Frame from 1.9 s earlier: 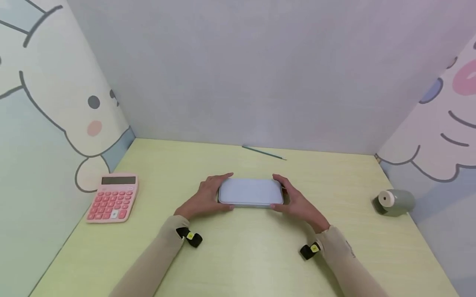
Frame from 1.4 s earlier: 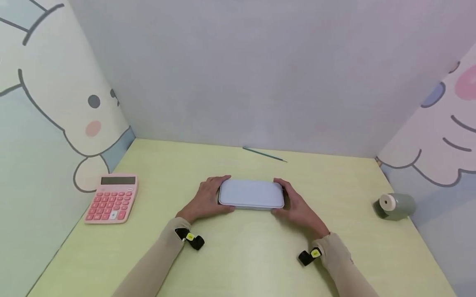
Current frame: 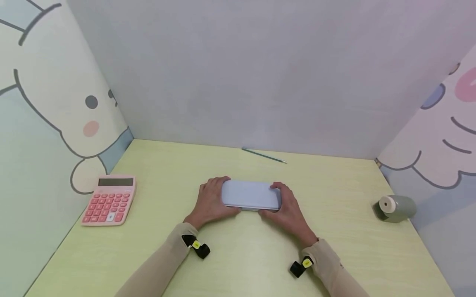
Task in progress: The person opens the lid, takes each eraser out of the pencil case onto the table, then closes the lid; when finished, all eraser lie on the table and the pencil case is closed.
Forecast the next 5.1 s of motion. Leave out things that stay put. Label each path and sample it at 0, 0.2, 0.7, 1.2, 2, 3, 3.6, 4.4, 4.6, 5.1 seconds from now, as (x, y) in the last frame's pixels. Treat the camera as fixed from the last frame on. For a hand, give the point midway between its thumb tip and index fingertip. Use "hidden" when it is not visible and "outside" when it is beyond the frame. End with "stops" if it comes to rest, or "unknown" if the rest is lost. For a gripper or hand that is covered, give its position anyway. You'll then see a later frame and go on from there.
light blue pencil case: (251, 196) (251, 195) (251, 196) (251, 196) (249, 188) stops
lilac-pink eraser: hidden hidden hidden hidden (248, 191) (248, 191) (248, 191) (248, 191) (249, 190) (267, 185)
left hand: (234, 196) (235, 196) (235, 193) (226, 188) (221, 163) (225, 185) stops
right hand: (267, 201) (265, 202) (262, 201) (272, 195) (274, 192) (271, 194) (263, 192) (256, 195) (256, 195) (273, 183)

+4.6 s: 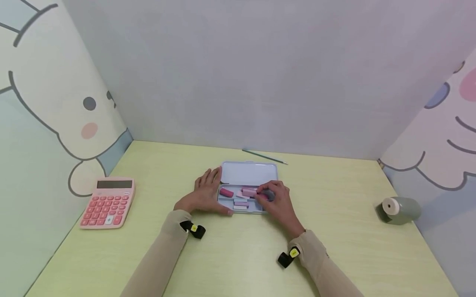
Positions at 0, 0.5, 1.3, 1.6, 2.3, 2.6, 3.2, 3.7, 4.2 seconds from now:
lilac-pink eraser: (249, 192) (268, 187) (290, 196) (288, 188) stops
right hand: (257, 196) (274, 184) (289, 191) (292, 185) (295, 187) (293, 181) (265, 190) (257, 193) (254, 192)

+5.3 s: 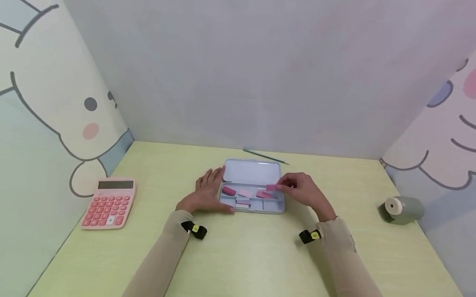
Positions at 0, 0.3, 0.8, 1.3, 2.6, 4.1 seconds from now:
dark pink eraser: (272, 187) (283, 187) (301, 185) (309, 188) stops
right hand: (278, 189) (290, 188) (308, 185) (318, 189) (315, 190) (273, 193)

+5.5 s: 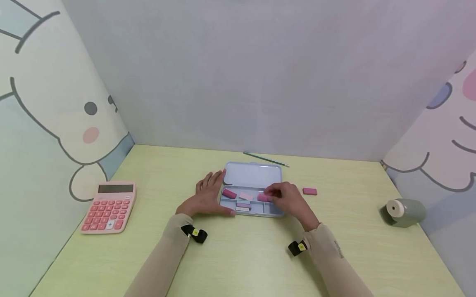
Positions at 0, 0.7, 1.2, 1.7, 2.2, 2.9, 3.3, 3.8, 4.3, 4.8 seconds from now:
bright pink eraser: (264, 197) (279, 193) (293, 195) (295, 203) stops
right hand: (268, 199) (281, 195) (295, 197) (299, 205) (295, 205) (296, 203) (292, 196) (264, 186) (236, 193) (232, 196)

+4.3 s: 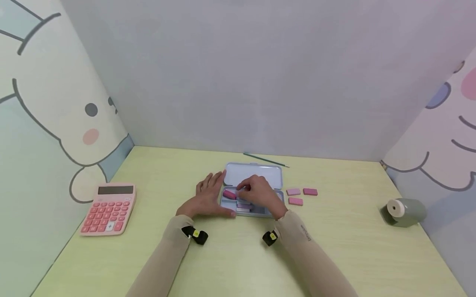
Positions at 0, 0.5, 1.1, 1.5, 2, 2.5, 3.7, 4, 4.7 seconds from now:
dark pink eraser: (230, 195) (229, 195) (233, 192) (253, 190) (286, 192) (309, 201) stops
right hand: (236, 194) (232, 197) (233, 197) (256, 194) (290, 197) (313, 204) (319, 205) (319, 205) (320, 200)

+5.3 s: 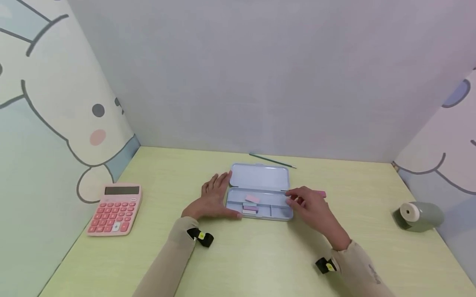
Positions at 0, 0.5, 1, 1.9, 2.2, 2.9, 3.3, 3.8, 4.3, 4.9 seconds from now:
pale pink eraser: (252, 199) (252, 199) (253, 198) (251, 200) (253, 197) (287, 196) (301, 207) (303, 213) (302, 212) hidden
right hand: (288, 202) (261, 201) (260, 203) (257, 202) (258, 197) (294, 198) (309, 209) (310, 216) (307, 216) (290, 210)

